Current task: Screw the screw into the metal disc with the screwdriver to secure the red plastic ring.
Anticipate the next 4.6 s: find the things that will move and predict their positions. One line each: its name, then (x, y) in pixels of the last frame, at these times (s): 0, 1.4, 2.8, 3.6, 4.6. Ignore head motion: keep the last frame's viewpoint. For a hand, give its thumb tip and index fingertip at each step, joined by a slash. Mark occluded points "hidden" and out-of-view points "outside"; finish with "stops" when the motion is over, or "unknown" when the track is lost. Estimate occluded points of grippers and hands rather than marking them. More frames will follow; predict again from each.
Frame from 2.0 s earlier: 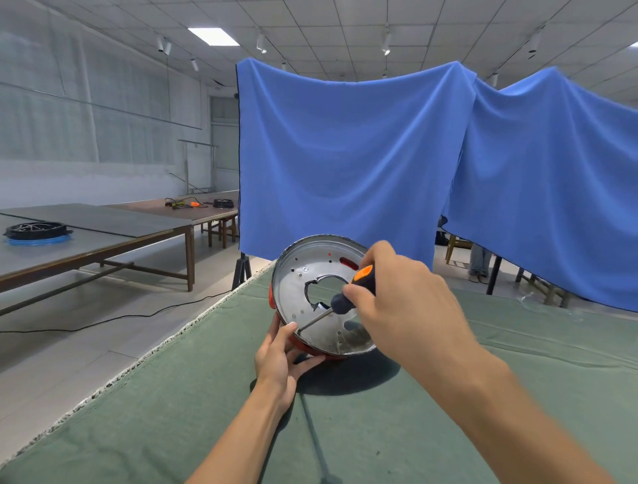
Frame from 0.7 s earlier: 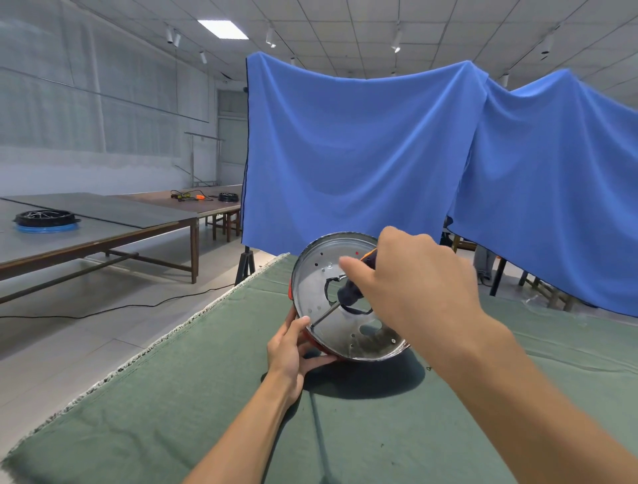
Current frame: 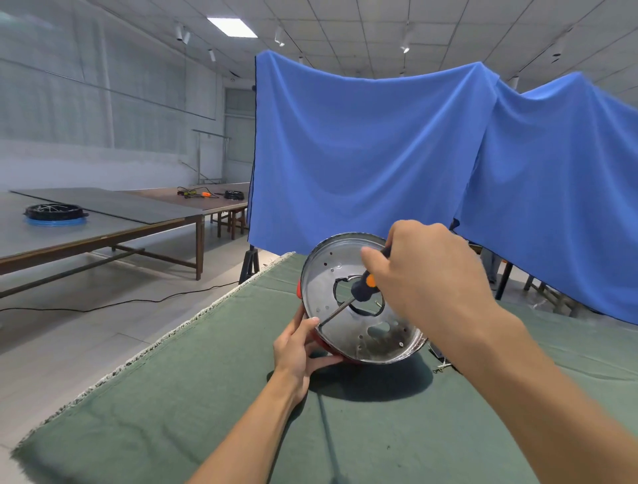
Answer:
metal disc with red plastic ring: (363, 298) (372, 307) (426, 369) (414, 374) (417, 367)
black and orange screwdriver: (364, 287) (417, 264) (415, 330) (405, 335) (389, 342)
left hand: (319, 321)/(315, 304) (318, 317)/(319, 312) (327, 318)/(326, 340) (317, 306)/(318, 310) (297, 298)/(303, 304)
right hand: (365, 242)/(391, 259) (457, 254)/(447, 269) (401, 336)/(401, 349) (391, 340)/(393, 354) (383, 340)/(416, 361)

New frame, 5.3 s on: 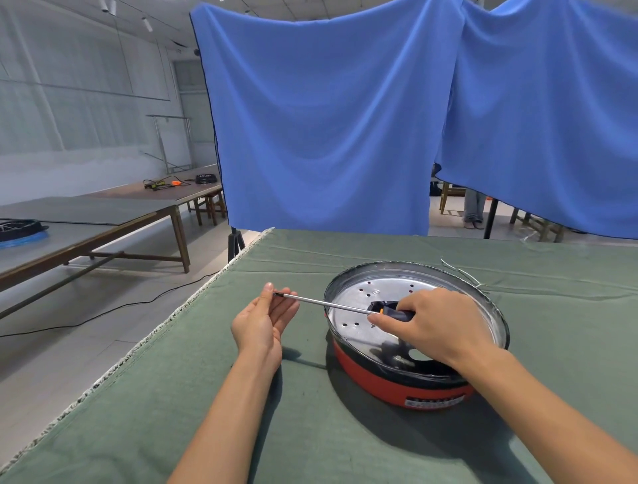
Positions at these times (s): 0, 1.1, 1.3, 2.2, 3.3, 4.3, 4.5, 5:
metal disc with red plastic ring: (414, 331) (414, 332) (415, 332) (388, 277) (396, 289) (391, 282) stops
black and orange screwdriver: (387, 314) (383, 312) (387, 296) (410, 253) (383, 283) stops
small screw: (273, 292) (271, 282) (287, 243) (352, 130) (300, 174) stops
left hand: (274, 284)/(280, 291) (258, 272)/(287, 281) (290, 285)/(300, 302) (318, 307)/(320, 296) (313, 266)/(332, 276) (315, 267)/(339, 279) (311, 263)/(350, 270) (313, 266)/(333, 270)
right hand: (371, 313)/(417, 325) (371, 310)/(416, 328) (380, 293)/(429, 320) (412, 244)/(406, 286) (378, 274)/(381, 307) (378, 282)/(385, 317) (380, 281)/(380, 314) (380, 279)/(377, 312)

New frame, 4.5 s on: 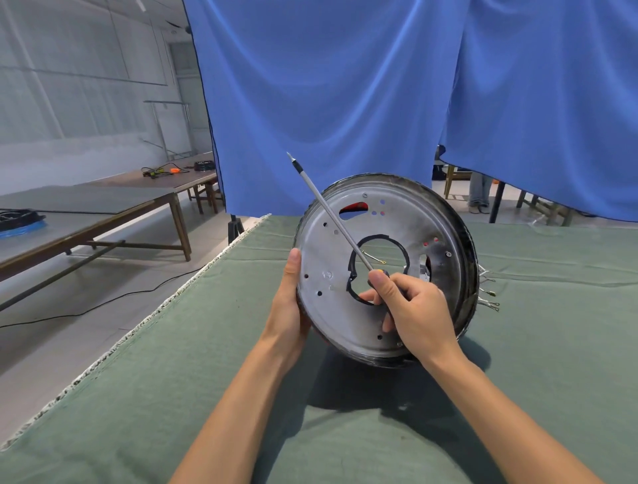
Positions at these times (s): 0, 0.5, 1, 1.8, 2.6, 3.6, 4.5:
metal disc with red plastic ring: (386, 270) (385, 271) (346, 258) (332, 257) (343, 255) (337, 247) (344, 248)
black and orange screwdriver: (377, 277) (378, 277) (382, 266) (362, 263) (321, 325) (378, 281) (395, 256)
small screw: (289, 155) (289, 155) (277, 160) (357, 84) (388, 218) (328, 239) (298, 283)
left hand: (300, 250)/(344, 258) (303, 254)/(327, 257) (275, 258)/(294, 272) (287, 278)/(305, 282) (291, 284)/(298, 299) (299, 290)/(297, 285) (296, 277)/(310, 277)
right hand: (375, 270)/(376, 305) (375, 268)/(373, 303) (375, 262)/(384, 290) (385, 301)/(340, 275) (328, 340)/(300, 326) (353, 264)/(360, 265) (384, 237)/(370, 238)

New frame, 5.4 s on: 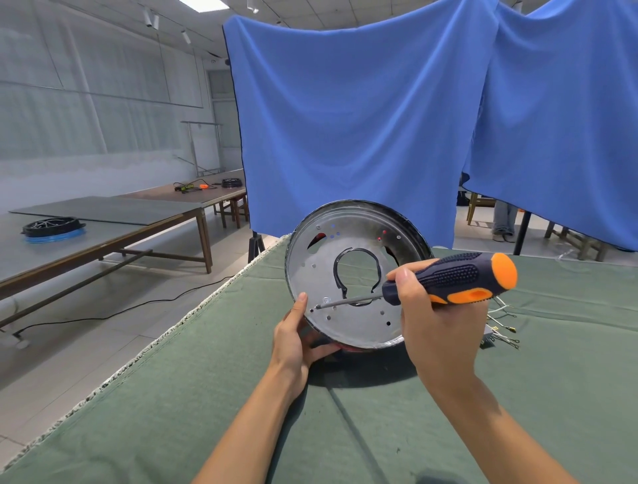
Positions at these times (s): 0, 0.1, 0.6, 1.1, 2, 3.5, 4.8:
metal disc with red plastic ring: (358, 275) (359, 276) (363, 275) (334, 275) (325, 268) (327, 261) (327, 262)
black and orange screwdriver: (414, 287) (413, 287) (409, 290) (378, 284) (364, 276) (369, 282) (370, 279)
small screw: (317, 307) (315, 309) (316, 310) (305, 312) (303, 305) (308, 299) (301, 299)
left hand: (306, 294)/(325, 297) (307, 294)/(326, 297) (310, 294)/(327, 296) (301, 295)/(317, 302) (293, 297)/(304, 297) (293, 291)/(303, 288) (287, 285)/(300, 289)
right hand: (404, 270)/(391, 272) (405, 271)/(392, 271) (401, 272)/(390, 284) (366, 265)/(367, 284) (382, 245)/(372, 243) (370, 249)/(389, 251) (377, 255)/(393, 257)

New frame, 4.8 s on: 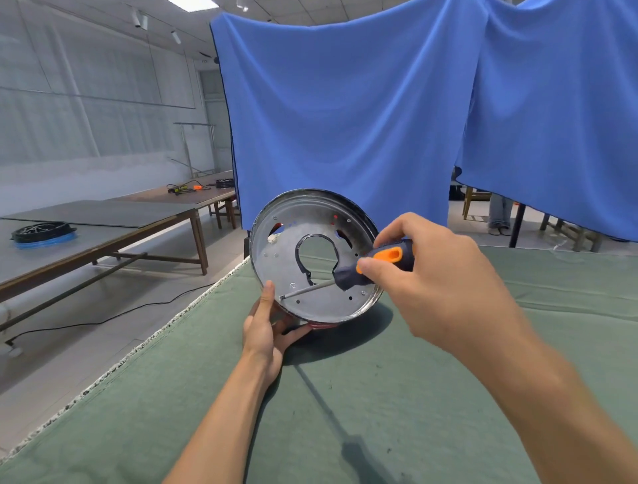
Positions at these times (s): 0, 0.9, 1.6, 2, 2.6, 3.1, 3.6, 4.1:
black and orange screwdriver: (354, 273) (363, 269) (362, 272) (366, 277) (364, 273) (363, 273) (368, 278) (365, 280)
right hand: (360, 249)/(377, 250) (367, 247)/(392, 242) (374, 246)/(389, 245) (380, 244)/(396, 259) (373, 260)/(388, 246) (373, 232)/(401, 254) (378, 246)/(406, 248) (370, 255)/(400, 267)

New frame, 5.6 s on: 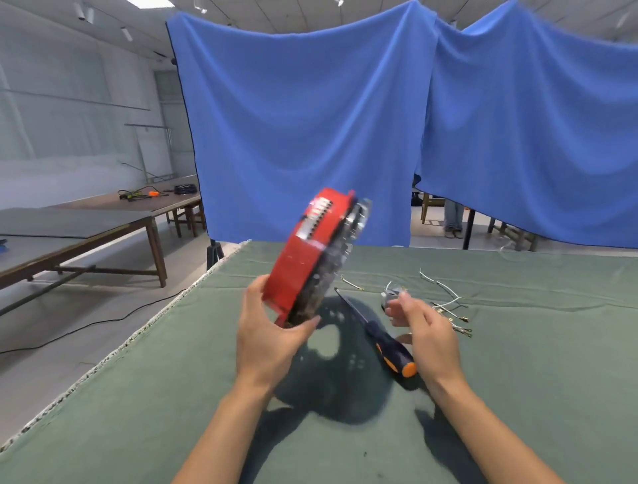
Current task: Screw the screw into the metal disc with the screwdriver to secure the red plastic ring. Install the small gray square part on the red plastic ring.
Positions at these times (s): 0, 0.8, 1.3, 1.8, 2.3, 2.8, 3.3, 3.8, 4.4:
metal disc with red plastic ring: (317, 257) (409, 307) (372, 289) (341, 336) (333, 336) (307, 331) (325, 323) (302, 334) (293, 330)
small gray square part: hidden hidden hidden hidden hidden hidden (433, 320) (408, 331) (379, 345)
left hand: (319, 318)/(280, 278) (393, 349)/(376, 300) (339, 302)/(329, 317) (274, 315)/(267, 317) (334, 316)/(310, 353) (298, 308)/(293, 348) (318, 297)/(313, 340) (282, 302)/(281, 348) (280, 304)/(277, 343)
right hand: (402, 293)/(386, 306) (474, 340)/(459, 316) (443, 307)/(413, 291) (410, 288)/(388, 296) (397, 293)/(385, 309) (421, 331)/(423, 321) (420, 321)/(431, 313) (394, 342)/(412, 322) (363, 352)/(377, 339)

